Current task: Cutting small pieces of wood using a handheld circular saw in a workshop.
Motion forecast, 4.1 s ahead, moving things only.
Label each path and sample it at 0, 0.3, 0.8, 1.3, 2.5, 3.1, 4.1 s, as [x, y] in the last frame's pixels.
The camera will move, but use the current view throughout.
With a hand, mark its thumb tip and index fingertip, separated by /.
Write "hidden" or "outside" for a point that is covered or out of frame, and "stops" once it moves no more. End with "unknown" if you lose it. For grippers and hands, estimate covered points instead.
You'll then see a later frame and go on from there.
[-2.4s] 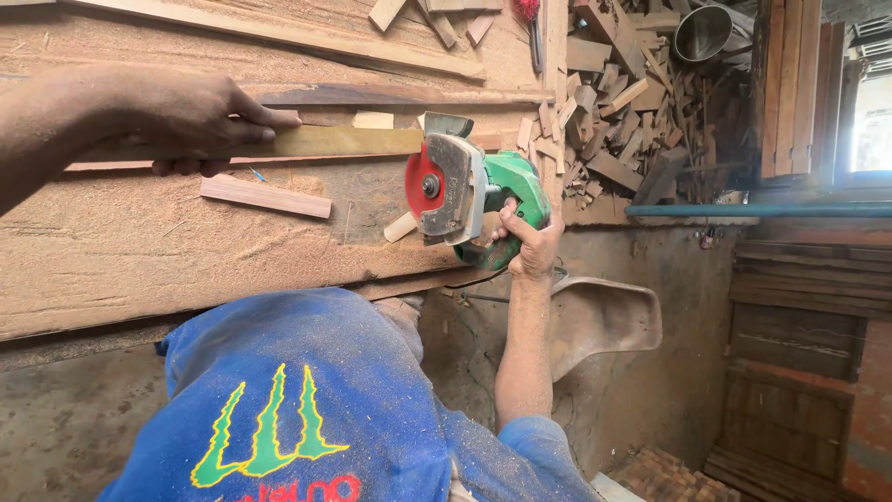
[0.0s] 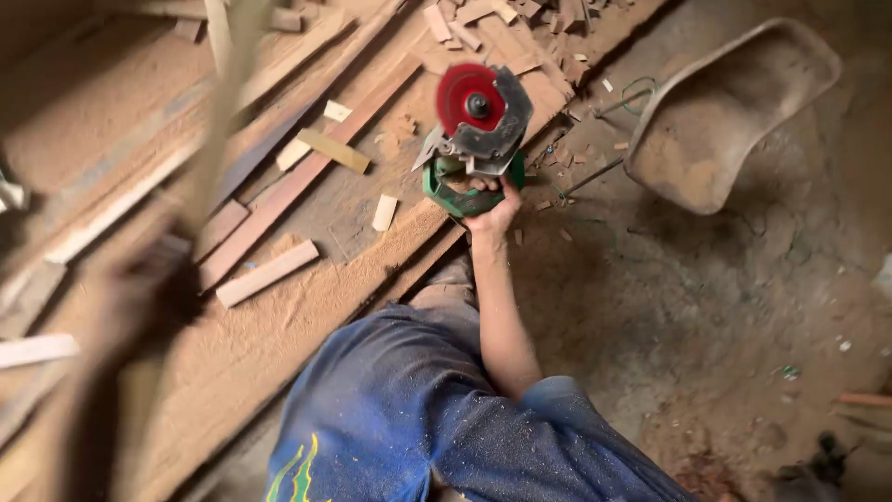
green circular saw with red blade: [477, 139] [476, 144] [470, 139] [464, 143] [455, 145] [455, 141] [367, 169]
long yellowish wood strip: [195, 223] [330, 261] [379, 201] [371, 213] [350, 243] [332, 265] [186, 241]
left hand: [171, 246]/[192, 244] [324, 267]/[328, 235] [374, 222]/[373, 185] [362, 242]/[358, 202] [337, 290]/[325, 250] [315, 317]/[308, 283] [157, 263]/[175, 244]
right hand: [503, 171]/[503, 166] [510, 174]/[504, 169] [500, 171]/[496, 169] [491, 176]/[487, 179] [487, 176]/[486, 177] [486, 173]/[484, 174] [397, 163]/[390, 124]

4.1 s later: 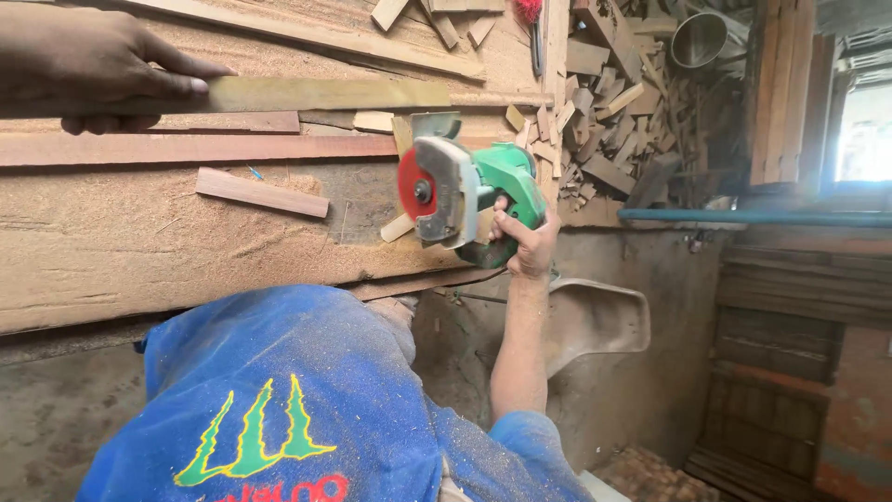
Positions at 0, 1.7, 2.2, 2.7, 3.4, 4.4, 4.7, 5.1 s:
green circular saw with red blade: [466, 195] [501, 197] [499, 221] [489, 208] [498, 217] stops
long yellowish wood strip: [237, 95] hidden hidden hidden [438, 222] [444, 218] [433, 219] [425, 222]
right hand: [502, 214]/[512, 185] [515, 234]/[513, 225] [506, 253]/[500, 249] [487, 244]/[484, 242] [497, 250]/[493, 245] [484, 244]/[480, 248] stops

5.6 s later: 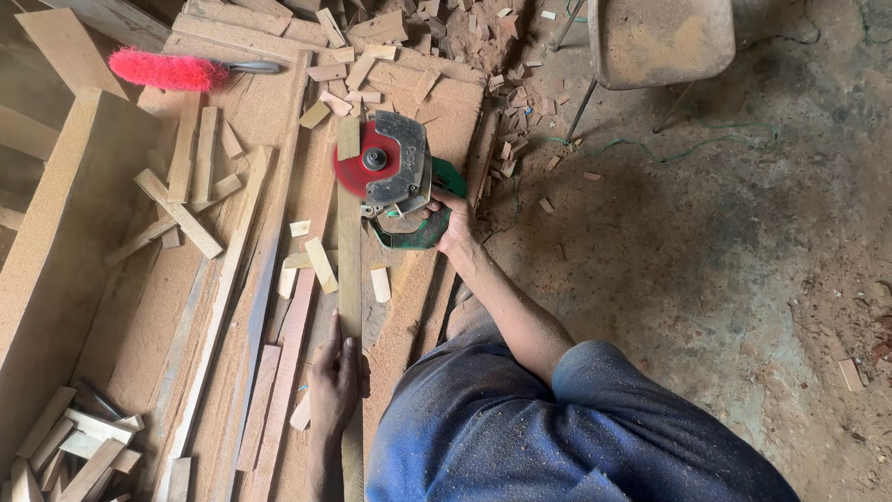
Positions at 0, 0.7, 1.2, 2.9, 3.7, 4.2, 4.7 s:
green circular saw with red blade: [394, 179] [398, 179] [355, 221] [330, 207] [395, 136] [405, 159] [394, 171]
long yellowish wood strip: [350, 304] [288, 350] [245, 355] [206, 382] [260, 321] [289, 290] [336, 270]
left hand: [352, 344]/[335, 314] [279, 414]/[285, 396] [243, 376]/[248, 355] [202, 406]/[210, 380] unknown
right hand: [433, 189]/[435, 192] [438, 188]/[437, 192] [379, 201]/[374, 188] [351, 190]/[349, 177] [437, 140]/[422, 143] [445, 169]/[438, 172] [430, 184]/[427, 184]

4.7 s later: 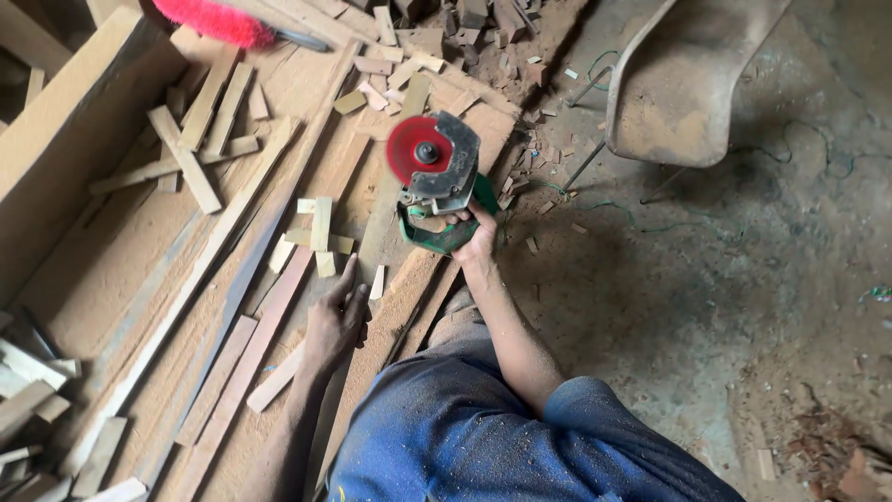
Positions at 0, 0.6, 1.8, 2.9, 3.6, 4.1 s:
green circular saw with red blade: [438, 179] [433, 179] [426, 181] [421, 158] [310, 240] [312, 239]
long yellowish wood strip: [364, 272] [364, 267] [361, 296] [251, 332] [215, 343] [213, 362]
left hand: [366, 290]/[356, 258] [368, 287]/[356, 252] [358, 342]/[342, 307] [234, 368]/[241, 355] [201, 354]/[213, 335] [206, 359]/[214, 333]
right hand: [473, 200]/[468, 199] [468, 201]/[466, 197] [465, 203]/[462, 200] [458, 174]/[451, 169] [325, 236]/[306, 189] [325, 235]/[307, 189]

